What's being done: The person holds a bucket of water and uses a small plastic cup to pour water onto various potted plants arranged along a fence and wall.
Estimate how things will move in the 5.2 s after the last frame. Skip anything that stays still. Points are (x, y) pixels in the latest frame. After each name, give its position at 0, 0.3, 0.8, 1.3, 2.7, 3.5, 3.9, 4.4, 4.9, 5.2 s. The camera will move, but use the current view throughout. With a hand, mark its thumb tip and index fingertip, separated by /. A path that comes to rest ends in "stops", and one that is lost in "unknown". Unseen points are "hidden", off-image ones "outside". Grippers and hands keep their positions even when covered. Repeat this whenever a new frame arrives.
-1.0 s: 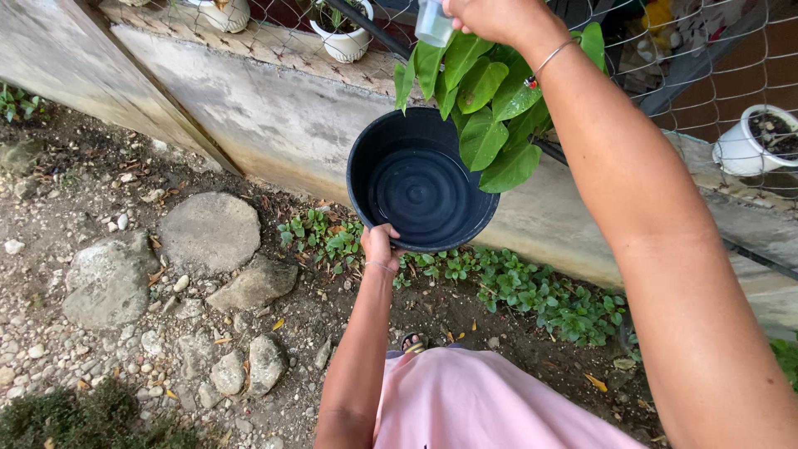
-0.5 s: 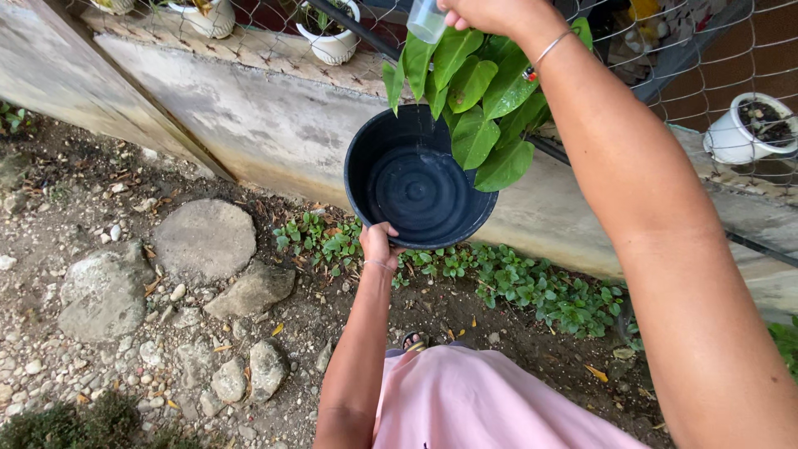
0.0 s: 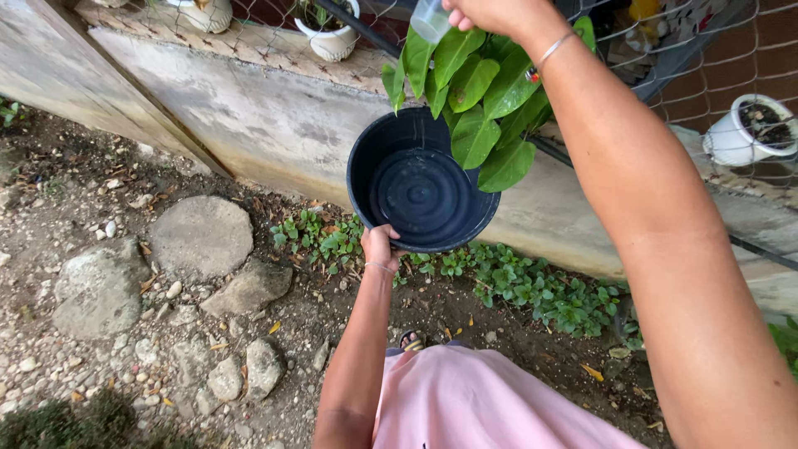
small clear plastic cup: (431, 20) (448, 26) (499, 17) (518, 18) (441, 144) (460, 21) (486, 29) (525, 42) (511, 59) (519, 59)
right hand: outside/(445, 6) (468, 1)/(461, 10) outside/(526, 13) (544, 1)/(534, 7) (458, 148)/(454, 145) (464, 3)/(459, 4) unknown

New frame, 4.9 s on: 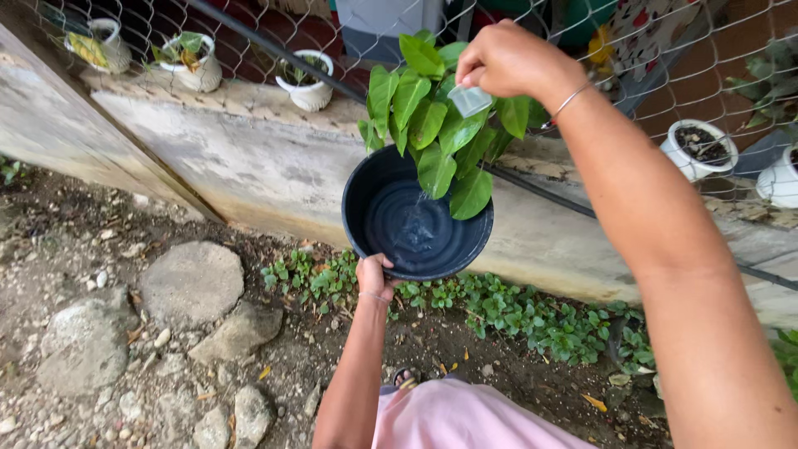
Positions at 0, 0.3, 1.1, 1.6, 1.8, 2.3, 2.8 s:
small clear plastic cup: (470, 100) (478, 99) (466, 130) (487, 113) (508, 102) (502, 118) (444, 220)
right hand: (467, 84)/(459, 79) (474, 79)/(467, 77) (464, 113)/(456, 113) (488, 91)/(478, 90) (507, 80)/(498, 75) (504, 93)/(493, 95) (447, 207)/(442, 207)

